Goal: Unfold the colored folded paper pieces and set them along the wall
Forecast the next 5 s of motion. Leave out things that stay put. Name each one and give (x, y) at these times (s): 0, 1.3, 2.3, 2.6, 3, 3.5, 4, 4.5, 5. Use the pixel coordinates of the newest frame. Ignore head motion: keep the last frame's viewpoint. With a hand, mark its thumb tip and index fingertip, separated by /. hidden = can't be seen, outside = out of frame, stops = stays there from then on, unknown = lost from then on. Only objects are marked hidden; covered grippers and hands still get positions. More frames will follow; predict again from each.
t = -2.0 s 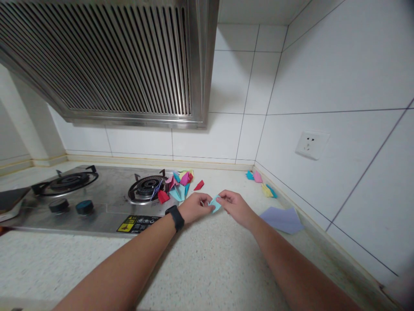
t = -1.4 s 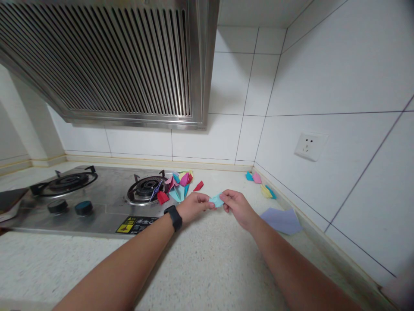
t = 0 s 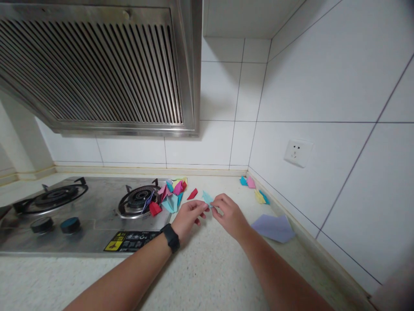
small light blue folded paper: (208, 199) (242, 181) stops
left hand: (208, 205)/(209, 209) (240, 185)/(239, 188) (245, 186)/(241, 188) (243, 187)/(241, 189) (242, 196)/(238, 198) (218, 233)/(215, 229) (215, 234)/(214, 228) (214, 235)/(215, 229) (212, 236)/(215, 229)
right hand: (216, 208)/(210, 206) (269, 181)/(271, 181) (263, 184)/(264, 184) (260, 185)/(261, 185) (249, 193)/(247, 191) (234, 209)/(229, 209) (220, 222)/(217, 223) stops

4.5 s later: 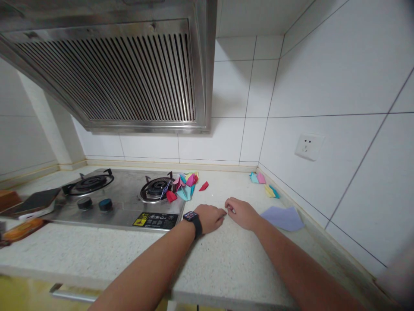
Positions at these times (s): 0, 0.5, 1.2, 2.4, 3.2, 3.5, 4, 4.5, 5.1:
narrow red folded paper: (204, 187) (204, 187) (206, 185) (225, 206) (225, 203) (226, 204) (225, 203) (229, 203) (228, 205)
left hand: (225, 220)/(225, 216) (223, 221)/(226, 216) (210, 199)/(211, 194) (218, 213)/(224, 214) (215, 205)/(218, 203) (217, 205)/(218, 204) (219, 202)/(222, 193) (225, 203)/(226, 202) (223, 209)/(225, 208)
right hand: (231, 211)/(227, 210) (230, 210)/(227, 209) (231, 211)/(227, 209) (234, 202)/(228, 198) (234, 203)/(232, 203) (231, 205)/(230, 204) (229, 204)/(228, 203) (229, 200)/(229, 202) (229, 204)/(228, 206)

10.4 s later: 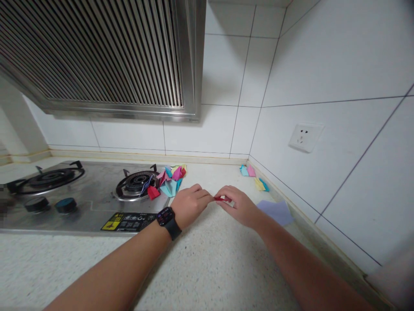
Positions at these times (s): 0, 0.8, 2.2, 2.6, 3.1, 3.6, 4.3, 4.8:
narrow red folded paper: (220, 199) (213, 200) (216, 198) (219, 197) (217, 191) (254, 183) stops
left hand: (209, 201)/(215, 200) (206, 201)/(206, 199) (204, 201)/(207, 195) (205, 200)/(206, 199) (199, 193)/(198, 190) (201, 201)/(199, 205) (201, 204)/(200, 207) (201, 205)/(200, 208)
right hand: (219, 202)/(217, 200) (221, 202)/(218, 196) (230, 193)/(228, 193) (231, 193)/(230, 193) (229, 197)/(221, 195) (246, 193)/(254, 191) (247, 191)/(255, 193) (243, 187)/(247, 188)

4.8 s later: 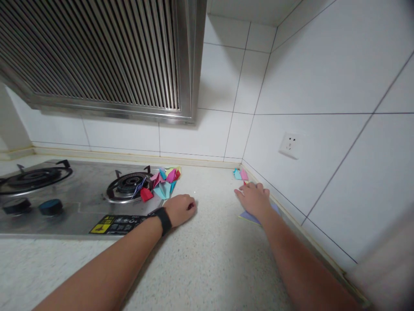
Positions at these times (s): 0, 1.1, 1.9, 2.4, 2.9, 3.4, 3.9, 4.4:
large light blue paper airplane: (162, 190) (165, 189) (198, 190) (211, 195) (211, 204) (210, 201) (207, 200) (206, 203)
left hand: (195, 207)/(194, 210) (164, 180)/(154, 185) (188, 183)/(182, 194) (202, 201)/(197, 213) (201, 197)/(202, 202) (197, 193)/(196, 196) (197, 192)/(196, 195) (201, 195)/(201, 199)
right hand: (236, 190)/(240, 191) (214, 215)/(210, 213) (212, 207)/(208, 201) (215, 195)/(217, 196) (214, 197)/(219, 196) (222, 190)/(225, 190) (221, 191)/(223, 191) (212, 199)/(213, 198)

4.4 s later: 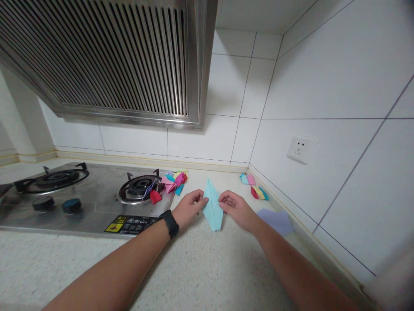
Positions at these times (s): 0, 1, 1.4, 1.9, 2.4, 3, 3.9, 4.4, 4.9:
left hand: (209, 199)/(208, 203) (204, 194)/(202, 200) (204, 194)/(202, 200) (211, 201)/(211, 205) (211, 204)/(211, 207) (203, 194)/(201, 200) (210, 210)/(215, 208) (216, 213)/(211, 214) (209, 197)/(206, 206)
right hand: (220, 204)/(220, 202) (224, 201)/(223, 200) (224, 201)/(223, 200) (222, 203)/(221, 203) (221, 205)/(219, 204) (227, 199)/(226, 198) (221, 209)/(221, 206) (221, 208)/(221, 209) (229, 201)/(227, 203)

